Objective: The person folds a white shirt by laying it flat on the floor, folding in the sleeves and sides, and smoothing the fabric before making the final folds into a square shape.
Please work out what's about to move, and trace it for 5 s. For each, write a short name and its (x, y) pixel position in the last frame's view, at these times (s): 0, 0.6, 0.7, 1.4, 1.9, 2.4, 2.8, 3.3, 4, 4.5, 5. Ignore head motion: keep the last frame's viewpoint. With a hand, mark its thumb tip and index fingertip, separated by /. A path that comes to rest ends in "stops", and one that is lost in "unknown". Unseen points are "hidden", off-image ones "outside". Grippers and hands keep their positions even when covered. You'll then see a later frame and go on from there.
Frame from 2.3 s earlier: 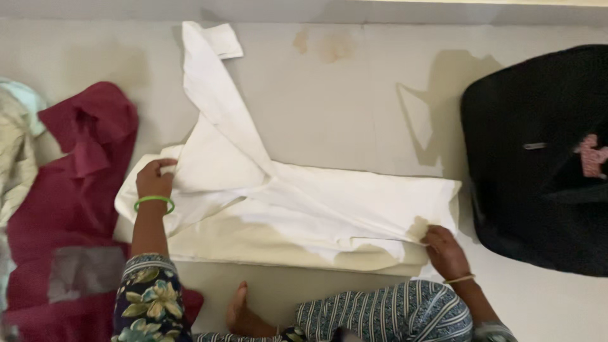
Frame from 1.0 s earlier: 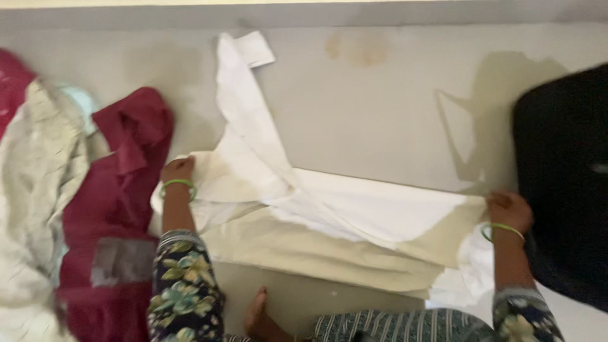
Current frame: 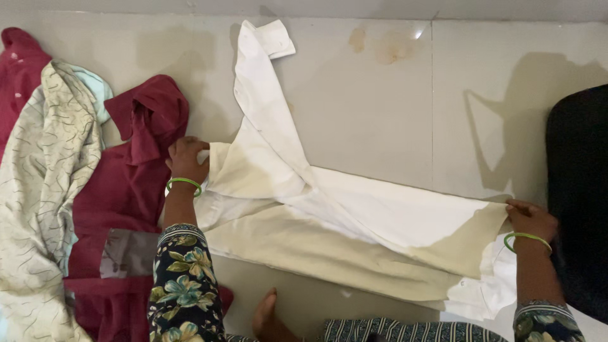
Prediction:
white long-sleeved shirt: (333, 219) (326, 213) (314, 211) (338, 217) (343, 213) (327, 207) (323, 204) (329, 199) (326, 200) (330, 199) (337, 196)
left hand: (211, 160)/(208, 148) (195, 153)/(193, 146) (192, 154)/(191, 148) (210, 159)/(203, 146) (206, 136)/(203, 133) (195, 139)/(192, 132) (190, 143)/(181, 145) (194, 156)/(182, 158) (190, 153)/(183, 153) (190, 148)/(182, 153) (247, 183)/(244, 157)
right hand: (508, 206)/(510, 200) (516, 201)/(520, 202) (509, 201)/(513, 201) (522, 206)/(526, 205) (526, 205)/(529, 206) (523, 201)/(522, 203) (527, 182)/(530, 183) (533, 180)/(538, 177) (528, 179)/(538, 182) (529, 179)/(542, 182) (457, 240)/(469, 205)

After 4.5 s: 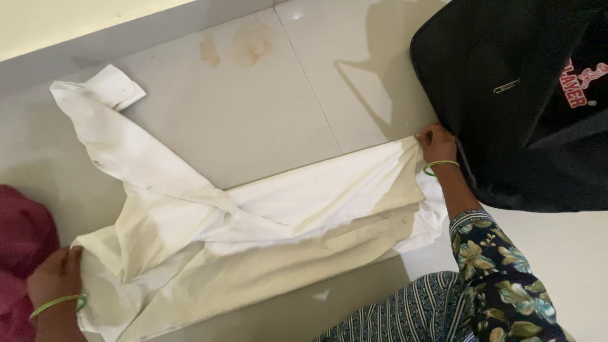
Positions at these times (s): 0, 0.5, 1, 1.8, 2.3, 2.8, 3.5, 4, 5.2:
white long-sleeved shirt: (258, 228) (260, 226) (257, 234) (270, 240) (266, 242) (259, 249) (259, 254) (252, 306) outside
left hand: (78, 249)/(73, 257) (152, 263)/(135, 237) (154, 268)/(127, 242) (216, 278)/(210, 254) (152, 167)/(134, 181) (195, 201)/(183, 195) (159, 203)/(153, 195) (129, 257)/(115, 222) outside
right hand: (416, 134)/(426, 132) (378, 217)/(373, 182) (404, 222)/(392, 197) (361, 240)/(348, 212) (354, 243)/(340, 214) (352, 239)/(337, 211) (355, 237)/(344, 208) (354, 238)/(340, 208) outside

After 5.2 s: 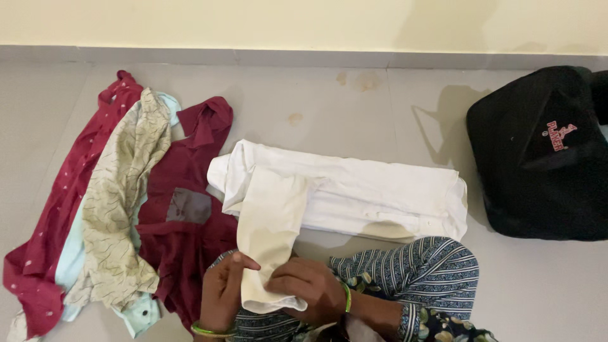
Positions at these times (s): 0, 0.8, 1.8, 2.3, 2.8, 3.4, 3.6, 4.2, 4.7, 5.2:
white long-sleeved shirt: (333, 195) (331, 192) (332, 194) (330, 199) (331, 188) (331, 183) (330, 184) (329, 179) (324, 187) (323, 189)
left hand: (238, 257)/(255, 270) (226, 269)/(236, 258) (228, 274)/(232, 269) (223, 257)/(226, 255) (247, 187)/(239, 177) (263, 164)/(258, 164) (263, 155)/(257, 155) (263, 141)/(253, 137) (263, 182)/(256, 179) (281, 196)/(269, 193)
right hand: (275, 304)/(271, 285) (428, 165)/(440, 160) (432, 184)/(434, 182) (440, 188)/(441, 186) (399, 191)/(402, 179) (311, 206)/(305, 198) (314, 202)/(308, 195) (322, 222)/(316, 217) (423, 185)/(428, 177) (423, 187)/(437, 187)

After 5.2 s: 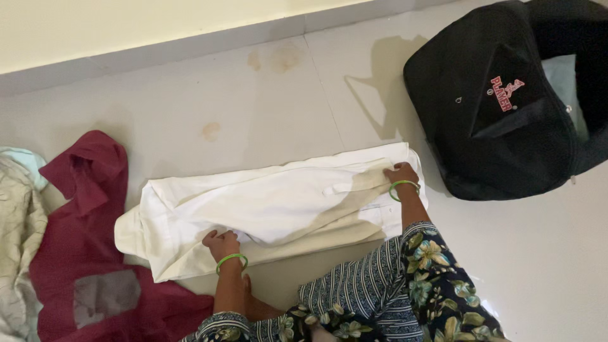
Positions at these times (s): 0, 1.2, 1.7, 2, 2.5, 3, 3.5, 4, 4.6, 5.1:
white long-sleeved shirt: (277, 211) (283, 214) (281, 215) (286, 215) (290, 214) (290, 216) (289, 209) (288, 209) (277, 204) (275, 206)
left hand: (230, 233)/(215, 232) (250, 237)/(252, 241) (216, 227)/(202, 229) (194, 206)/(161, 193) (178, 184)/(164, 183) (163, 184)/(154, 176) (183, 180)/(154, 173) (187, 179)/(177, 184) (185, 174)/(167, 175) (244, 198)/(231, 176)
right hand: (384, 172)/(398, 166) (393, 165)/(403, 164) (389, 162)/(397, 153) (372, 174)/(379, 157) (372, 180)/(379, 159) (374, 182)/(381, 160) (358, 169)/(362, 150) (262, 236)/(248, 222) (277, 232)/(268, 214) (351, 181)/(355, 154)

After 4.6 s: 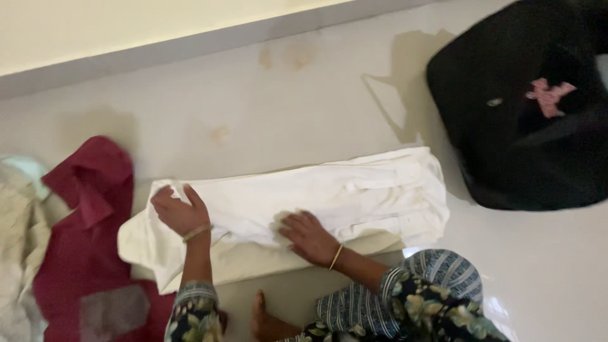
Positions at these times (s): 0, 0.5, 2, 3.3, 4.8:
left hand: (188, 189)/(169, 191) (253, 211)/(237, 188) (268, 223)/(253, 199) (249, 236)/(234, 222) (206, 324)/(197, 311)
right hand: (289, 247)/(279, 229) (364, 189)/(367, 159) (399, 193)/(406, 164) (425, 183)/(442, 174) (407, 174)/(411, 171)

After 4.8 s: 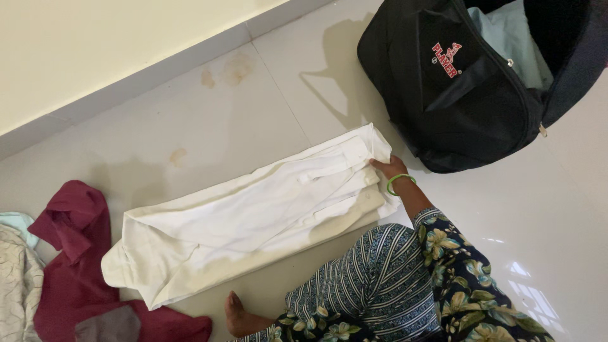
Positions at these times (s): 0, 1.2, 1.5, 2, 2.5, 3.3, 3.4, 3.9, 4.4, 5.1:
white long-sleeved shirt: (255, 215) (258, 209) (255, 210) (243, 216) (228, 224) (227, 224) (227, 226) (224, 224) (220, 233) (223, 231)
left hand: (184, 327)/(177, 317) (225, 205)/(208, 192) (232, 208)/(209, 191) (275, 195)/(264, 181) (252, 186)/(265, 182) (243, 192)/(239, 182) (245, 196)/(237, 189) (258, 224)/(250, 223) (256, 231)/(242, 231) (257, 256)/(249, 252)
right hand: (371, 162)/(377, 159) (373, 161)/(382, 155) (371, 160)/(381, 154) (343, 164)/(348, 153) (269, 211)/(261, 196) (291, 199)/(280, 179) (296, 195)/(289, 173) (290, 196)/(292, 170) (289, 193)/(289, 171) (287, 195)/(288, 174)

